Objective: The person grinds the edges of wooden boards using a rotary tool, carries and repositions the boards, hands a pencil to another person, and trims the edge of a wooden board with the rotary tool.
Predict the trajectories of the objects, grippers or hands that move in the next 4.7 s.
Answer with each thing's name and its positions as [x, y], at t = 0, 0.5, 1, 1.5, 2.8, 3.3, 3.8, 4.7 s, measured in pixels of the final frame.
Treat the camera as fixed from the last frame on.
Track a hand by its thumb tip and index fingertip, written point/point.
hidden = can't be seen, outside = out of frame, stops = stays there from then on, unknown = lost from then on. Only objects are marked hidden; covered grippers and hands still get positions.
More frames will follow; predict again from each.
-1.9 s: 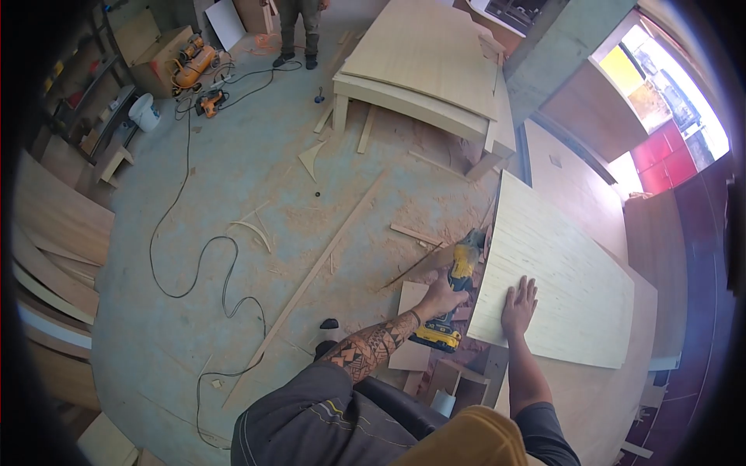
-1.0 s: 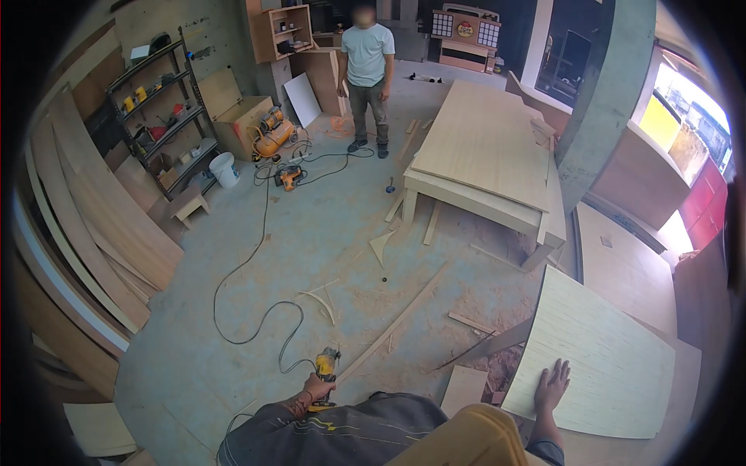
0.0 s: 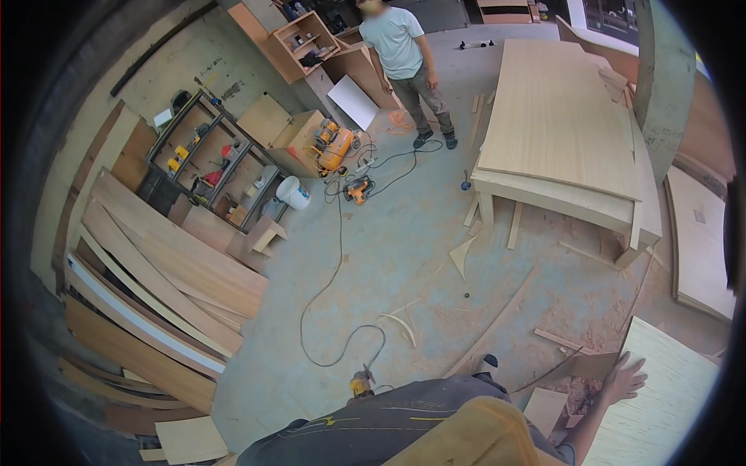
yellow and black cordless angle grinder: [361, 386] [374, 330] [384, 283] [407, 268] [575, 294] [559, 372] [620, 453] [622, 455]
left hand: [378, 391]/[372, 389] [386, 346]/[380, 347] [391, 295]/[381, 296] [407, 283]/[399, 274] [550, 307]/[571, 264] [443, 324]/[444, 314] [400, 368]/[401, 365] [394, 185]/[397, 186]
right hand: [630, 355]/[646, 361] [630, 358]/[647, 363] [518, 346]/[516, 352] [498, 329]/[495, 342] [558, 293]/[562, 282] [544, 359]/[562, 358] [617, 434]/[633, 443] [625, 441]/[632, 448]

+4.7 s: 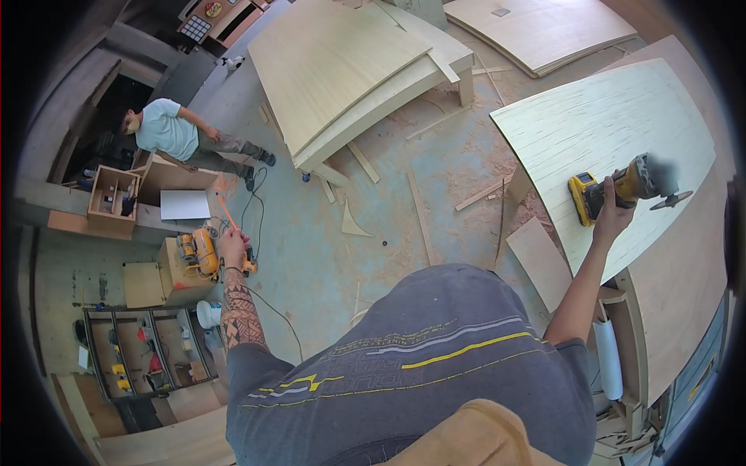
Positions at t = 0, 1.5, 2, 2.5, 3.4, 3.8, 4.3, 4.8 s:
orange pencil: [227, 213] [214, 220] hidden hidden hidden hidden hidden hidden
left hand: [237, 228]/[241, 228] [224, 229]/[225, 224] [223, 222]/[225, 219] [387, 324]/[390, 316] [456, 342]/[457, 348] [450, 373]/[447, 373] [448, 379]/[449, 377] [445, 370]/[449, 369]
right hand: [607, 178]/[623, 175] [622, 175]/[630, 172] [625, 179]/[633, 175] [619, 179]/[629, 175] [609, 180]/[618, 175] [607, 198]/[622, 195] [496, 333]/[510, 318] [505, 334]/[518, 328]

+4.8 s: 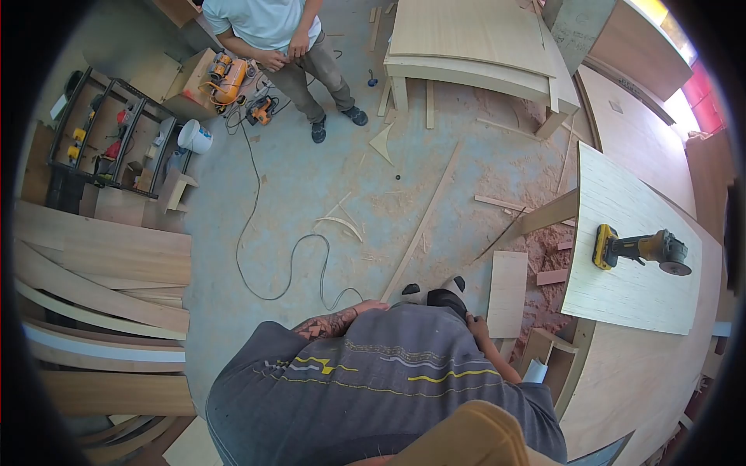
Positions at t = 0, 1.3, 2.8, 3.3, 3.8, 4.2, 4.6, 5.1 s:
left hand: [394, 309]/[392, 313] [378, 298]/[375, 300] [320, 93]/[306, 93] [344, 181]/[344, 186] [310, 119]/[311, 125] [330, 104]/[328, 111] [317, 93]/[316, 99] [288, 112]/[288, 115]
right hand: [465, 313]/[474, 318] [453, 300]/[463, 296] [464, 187]/[470, 191] [415, 133]/[424, 138] [420, 131]/[428, 137] [406, 62]/[407, 67] [405, 99]/[408, 106] [408, 136]/[412, 144]

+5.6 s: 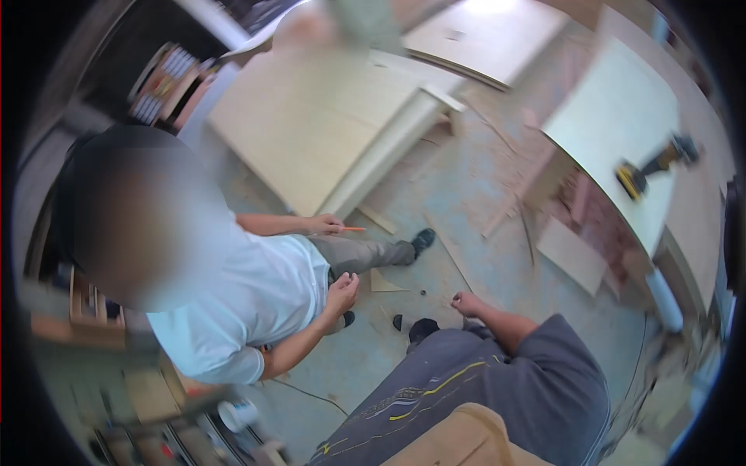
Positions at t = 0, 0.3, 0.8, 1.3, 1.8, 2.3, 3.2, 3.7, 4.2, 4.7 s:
orange pencil: [349, 230] [349, 230] [349, 230] [349, 230] [349, 230] [349, 230] [349, 230] [560, 138] stops
left hand: [356, 301]/[362, 303] [402, 344]/[403, 342] [436, 328]/[433, 321] [417, 404]/[415, 400] [488, 367]/[485, 366] [558, 350]/[549, 340] [529, 301]/[523, 300] [537, 346]/[531, 346] [543, 321]/[535, 323] [543, 324]/[536, 326]
right hand: [451, 302]/[456, 300] [555, 319]/[558, 323] [505, 349]/[507, 349] [527, 384]/[528, 384] [556, 377]/[558, 376] [596, 369]/[592, 372] [618, 191]/[617, 188] [564, 144]/[565, 140] stops

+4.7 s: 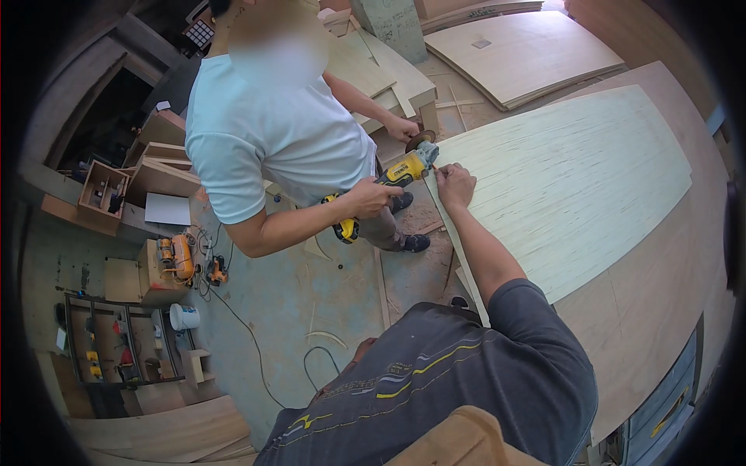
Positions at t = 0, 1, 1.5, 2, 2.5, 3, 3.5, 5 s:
yellow and black cordless angle grinder: [392, 179] [392, 179] [392, 179] [392, 179] [482, 104] [420, 210] [394, 330] [455, 282]
orange pencil: [436, 169] [492, 199] [569, 303] [592, 225] stops
left hand: [383, 340]/[381, 339] [371, 334]/[369, 330] [401, 309]/[405, 303] [517, 239]/[517, 223] [541, 127]/[506, 111] [472, 225]/[459, 217] [400, 346]/[393, 340] [461, 302]/[449, 289]
right hand: [437, 171]/[440, 174] [497, 211]/[500, 214] [563, 309]/[567, 305] [589, 237]/[596, 231] [582, 234]/[599, 229] [579, 232]/[605, 226] [526, 261]/[544, 240] [517, 263]/[537, 241]

